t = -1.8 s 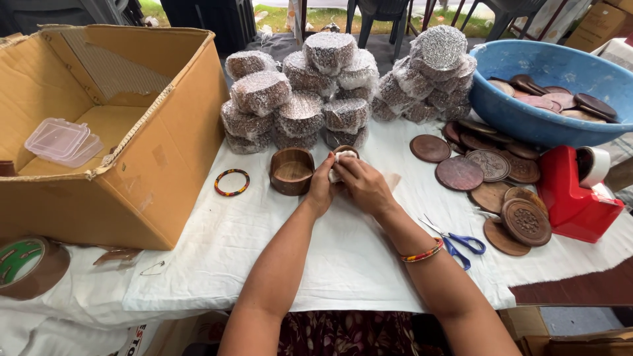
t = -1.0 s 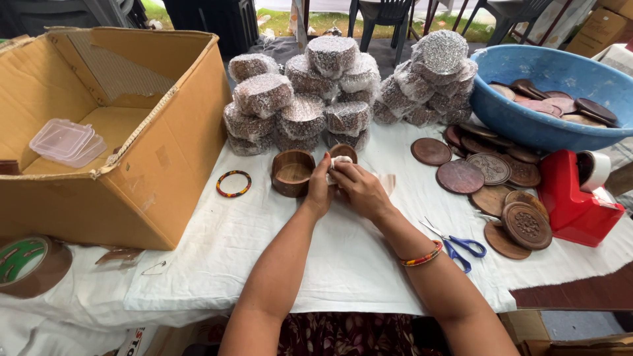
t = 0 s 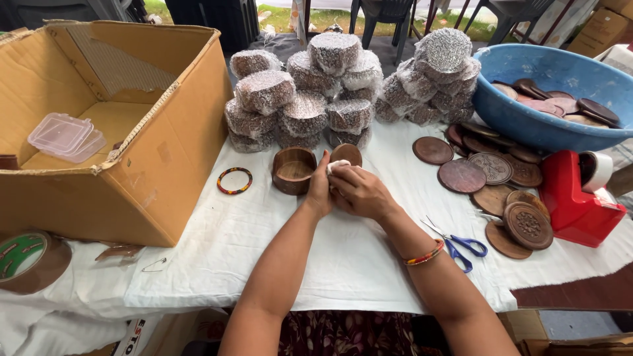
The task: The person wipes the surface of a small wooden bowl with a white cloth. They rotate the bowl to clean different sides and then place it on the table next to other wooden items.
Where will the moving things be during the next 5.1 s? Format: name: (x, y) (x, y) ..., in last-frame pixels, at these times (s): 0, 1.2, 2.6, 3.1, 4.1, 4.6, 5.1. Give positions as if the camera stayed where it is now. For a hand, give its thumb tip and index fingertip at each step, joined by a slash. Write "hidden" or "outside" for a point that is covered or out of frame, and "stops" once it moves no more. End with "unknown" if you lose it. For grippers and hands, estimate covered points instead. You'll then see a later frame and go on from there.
white wiping cloth: (338, 166) (348, 156) (351, 156) (345, 157) (347, 154) (350, 153) (354, 153)
right hand: (334, 188)/(333, 174) (345, 176)/(341, 160) (347, 173)/(344, 160) (344, 174)/(338, 160) (343, 175)/(338, 160) (348, 173)/(341, 158) (353, 170)/(346, 157)

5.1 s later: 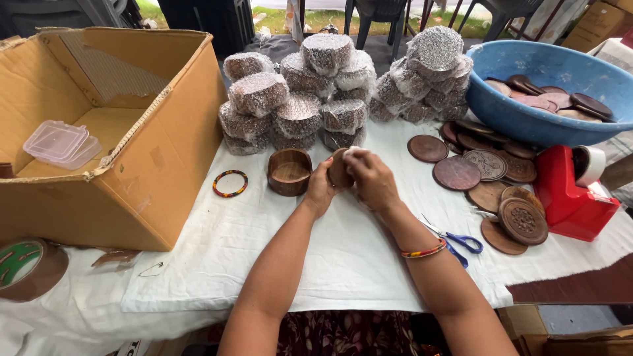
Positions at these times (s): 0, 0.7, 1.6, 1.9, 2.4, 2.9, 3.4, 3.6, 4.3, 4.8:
white wiping cloth: (353, 153) (345, 159) (345, 159) (355, 154) (349, 157) (345, 158) (341, 159) (358, 152) (340, 163) (339, 164)
left hand: (327, 159)/(342, 154) (329, 157)/(347, 155) (327, 158)/(345, 155) (328, 159)/(343, 156) (324, 154)/(346, 155) (316, 153)/(349, 153) (314, 151)/(350, 155) (323, 152)/(347, 153) (324, 154)/(345, 158) (319, 153)/(339, 151)
right hand: (352, 170)/(346, 157) (344, 176)/(335, 163) (347, 175)/(339, 161) (355, 174)/(349, 157) (349, 174)/(341, 161) (345, 176)/(338, 160) (340, 177)/(332, 163) (354, 169)/(350, 153) (339, 185)/(331, 169) (341, 185)/(333, 169)

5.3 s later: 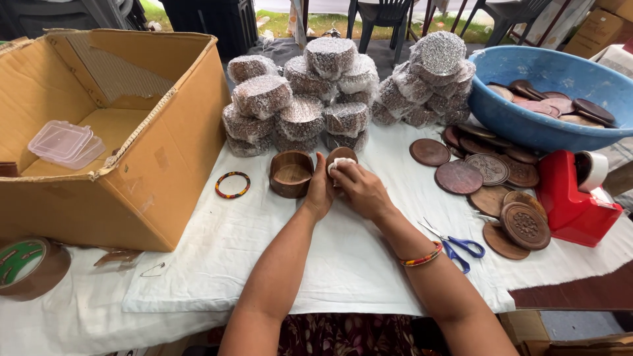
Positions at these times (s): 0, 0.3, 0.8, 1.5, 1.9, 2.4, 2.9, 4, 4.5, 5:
white wiping cloth: (340, 165) (355, 157) (346, 158) (346, 155) (340, 163) (349, 156) (345, 154) (363, 152) (357, 154) (353, 158)
left hand: (316, 154)/(348, 157) (313, 154)/(344, 152) (316, 155)/(346, 153) (316, 154)/(346, 157) (317, 154)/(348, 156) (327, 156)/(349, 158) (323, 155)/(350, 155) (321, 159)/(346, 156) (317, 158)/(343, 156) (316, 158)/(334, 148)
right hand: (342, 184)/(334, 168) (352, 174)/(349, 157) (341, 180)/(338, 160) (343, 178)/(338, 158) (339, 180)/(335, 163) (344, 178)/(343, 158) (343, 185)/(338, 159) (364, 175)/(355, 149) (358, 176)/(349, 154) (355, 180)/(347, 161)

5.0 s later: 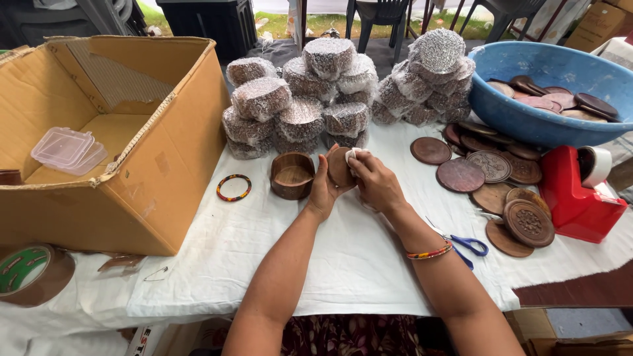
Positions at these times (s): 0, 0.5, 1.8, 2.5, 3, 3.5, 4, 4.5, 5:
round carved wooden coaster: (341, 167) (340, 165) (339, 174) (348, 174) (354, 174) (353, 177) (349, 180) (344, 183) (352, 167)
white wiping cloth: (354, 155) (367, 195) (346, 161) hidden hidden (345, 180) (344, 184) (344, 187) (366, 171)
left hand: (317, 155)/(335, 145) (327, 157)/(333, 150) (325, 157)/(349, 155) (374, 178)/(368, 155) unknown
right hand: (357, 177)/(348, 158) (364, 169)/(363, 152) (346, 182)/(341, 165) (357, 184)/(356, 176) (359, 185)/(357, 180) (347, 186)/(346, 181) (352, 182)/(349, 177) (336, 199)/(342, 175) (347, 184)/(360, 162)

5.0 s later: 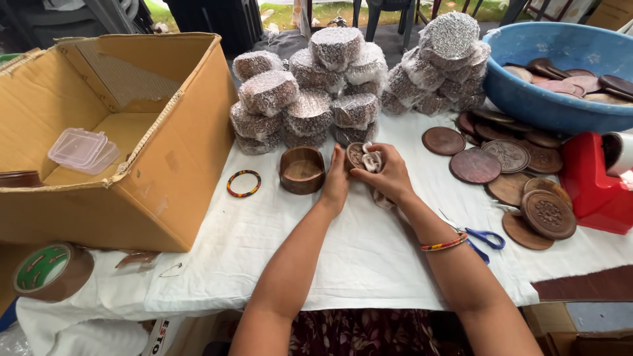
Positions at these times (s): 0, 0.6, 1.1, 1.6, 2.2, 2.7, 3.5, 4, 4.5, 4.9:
white wiping cloth: (373, 162) (348, 157) (348, 162) (357, 164) (356, 161) (345, 172) (366, 156) (366, 153) (361, 158) (345, 182)
left hand: (336, 148)/(347, 140) (326, 149)/(347, 139) (335, 152)/(351, 144) (341, 153)/(357, 148) (343, 155)/(357, 151) (334, 154)/(348, 150) (339, 153)/(354, 149) (339, 151)/(356, 151) (339, 151)/(356, 149) (336, 152)/(351, 152)
right hand: (354, 175)/(367, 153) (351, 178)/(345, 162) (351, 181)/(348, 169) (358, 170)/(358, 156) (359, 171)/(359, 157) (351, 186)/(352, 177) (362, 170)/(364, 161) (359, 167)/(363, 156) (359, 166)/(360, 154) (349, 185)/(347, 175)

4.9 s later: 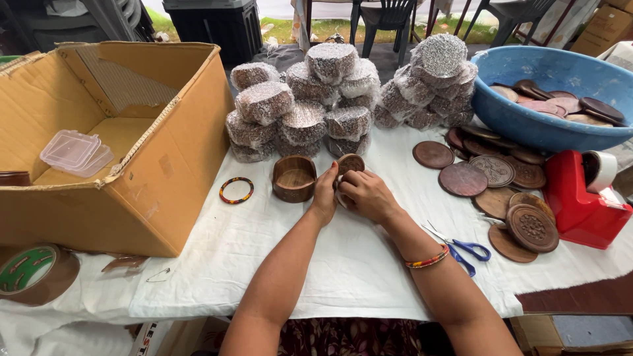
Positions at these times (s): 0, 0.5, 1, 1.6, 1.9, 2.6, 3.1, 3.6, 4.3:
white wiping cloth: (341, 194) (344, 186) (354, 172) (355, 169) (352, 172) (345, 179) (340, 184) (349, 167) (344, 173)
right hand: (345, 196)/(344, 187) (348, 188)/(346, 177) (356, 180)/(355, 170) (355, 182)/(356, 171) (347, 196)/(348, 189) (348, 196)/(352, 186) (344, 195)/(344, 187) (352, 180)/(352, 172) (344, 191)/(344, 183)

